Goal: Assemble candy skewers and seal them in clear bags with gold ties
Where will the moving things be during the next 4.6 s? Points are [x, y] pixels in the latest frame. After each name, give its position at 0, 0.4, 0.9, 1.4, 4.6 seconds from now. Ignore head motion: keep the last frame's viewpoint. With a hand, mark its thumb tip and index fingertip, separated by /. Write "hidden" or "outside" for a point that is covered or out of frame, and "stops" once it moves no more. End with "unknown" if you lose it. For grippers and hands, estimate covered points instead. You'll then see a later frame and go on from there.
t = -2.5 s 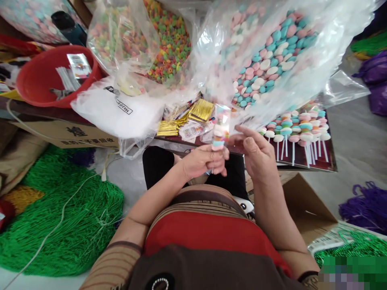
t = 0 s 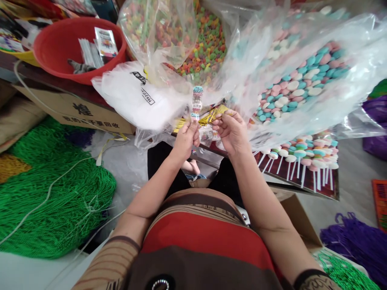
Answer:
wrapped candy skewer: [197, 104] [215, 109] [221, 109] [248, 130] [244, 199]
gold twist tie: [212, 119] [209, 127] [213, 128] [220, 151] hidden
left hand: [199, 116]/[197, 127] [214, 124]/[205, 137] [213, 119]/[209, 137] [224, 142]/[216, 157] [258, 189]/[257, 191]
right hand: [219, 112]/[222, 114] [212, 127]/[213, 130] [216, 128]/[216, 132] [225, 145]/[217, 126] [249, 176]/[246, 178]

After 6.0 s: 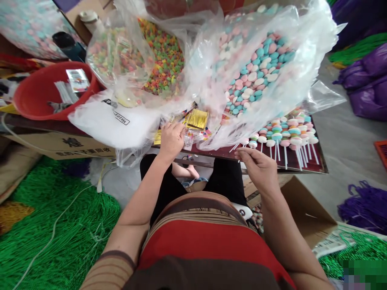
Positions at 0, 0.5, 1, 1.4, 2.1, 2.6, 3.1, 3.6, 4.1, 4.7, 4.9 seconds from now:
small clear printed bag: [189, 139] [209, 146] [211, 153] [213, 154] [213, 149] [208, 154] [208, 156] [213, 160] [215, 159] [212, 149] [203, 143]
left hand: [187, 127]/[186, 132] [198, 140]/[196, 139] [208, 147]/[197, 157] [204, 143]/[197, 156] [205, 144]/[197, 156] [199, 145]/[191, 159] [201, 154]/[200, 158] [205, 157]/[205, 152] [209, 156]/[211, 158] [207, 147]/[204, 151] [203, 144]/[200, 147]
right hand: [240, 150]/[235, 148] [216, 147]/[217, 148] [221, 150]/[221, 149] [229, 145]/[225, 157] [221, 150]/[224, 135] [218, 154]/[216, 148] unknown

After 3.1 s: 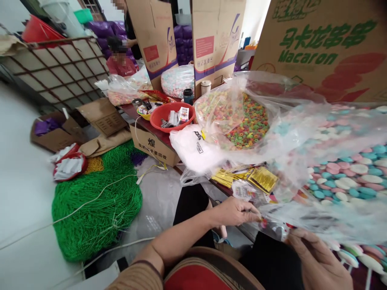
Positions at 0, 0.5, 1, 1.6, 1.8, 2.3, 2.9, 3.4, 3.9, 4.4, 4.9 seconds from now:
small clear printed bag: [275, 228] [281, 237] [284, 238] [281, 223] [270, 207] [274, 213] [275, 230] [279, 236] [279, 233] [279, 235] [272, 240]
pastel candy skewer: hidden hidden hidden hidden outside outside [329, 273] [342, 277] [348, 281] [326, 272] [312, 267]
left hand: [268, 220]/[261, 222] [272, 226]/[270, 219] [276, 229]/[277, 232] [274, 215]/[266, 216] [270, 209]/[263, 209] [277, 214]/[266, 209] [273, 225]/[268, 225] [278, 230]/[271, 230] [279, 229]/[270, 227] [281, 233]/[273, 231] [291, 248]/[282, 240]

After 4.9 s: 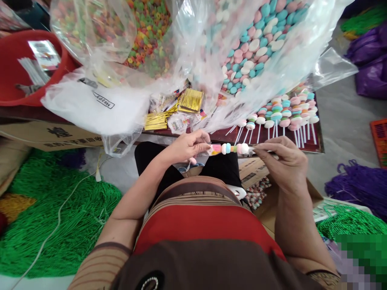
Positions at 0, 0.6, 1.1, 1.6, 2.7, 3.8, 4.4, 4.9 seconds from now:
small clear printed bag: [203, 151] [208, 133] [222, 23] [185, 47] [163, 102] [171, 83] [187, 119] [178, 128]
pastel candy skewer: [226, 149] [217, 138] [222, 101] [193, 115] [180, 127] [202, 122] [203, 105] hidden
left hand: [213, 147]/[210, 145] [216, 143]/[216, 140] [230, 145]/[241, 146] [194, 82]/[201, 90] [143, 112]/[175, 75] [182, 100]/[176, 108] [196, 118]/[194, 121] [182, 127]/[188, 120]
right hand: [253, 147]/[252, 148] [240, 148]/[235, 145] [215, 133]/[206, 137] [202, 143]/[194, 146] [198, 143]/[196, 146] [214, 140]/[211, 143] [196, 129]/[205, 135] unknown

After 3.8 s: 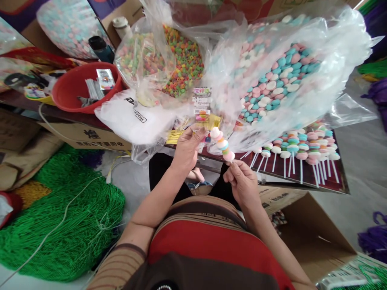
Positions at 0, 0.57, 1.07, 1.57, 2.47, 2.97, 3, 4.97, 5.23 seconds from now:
small clear printed bag: [202, 111] [209, 140] [202, 147] [202, 145] [203, 140] [199, 138] [199, 138] [200, 130] [210, 145]
pastel candy skewer: [223, 145] [228, 131] hidden hidden [229, 156] [230, 157] [231, 157] [221, 157] [219, 155]
left hand: [209, 126]/[202, 131] [219, 141]/[214, 143] [208, 148]/[210, 141] [198, 131]/[196, 148] [194, 126]/[193, 140] [199, 127]/[194, 140] [199, 127]/[194, 141] [213, 136]/[210, 134] [219, 144]/[221, 146]
right hand: [232, 162]/[228, 165] [216, 150]/[223, 156] unknown

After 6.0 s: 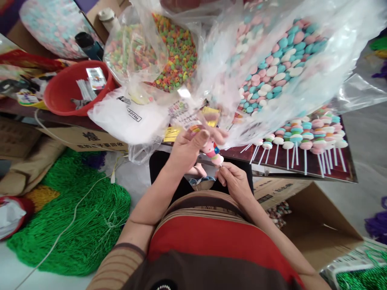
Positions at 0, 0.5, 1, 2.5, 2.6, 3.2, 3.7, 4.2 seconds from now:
small clear printed bag: [209, 133] [210, 129] [210, 124] [258, 156] [255, 152] [227, 138] [165, 114] [166, 116]
pastel candy skewer: [207, 143] [210, 129] [210, 124] [258, 156] [255, 152] [227, 138] [165, 114] [166, 116]
right hand: [220, 165]/[214, 167] [220, 162]/[219, 169] [223, 158]/[220, 157] [245, 172]/[238, 158] [235, 159]/[237, 155] [213, 143]/[219, 141] [187, 127]/[185, 130] [192, 121]/[190, 125]

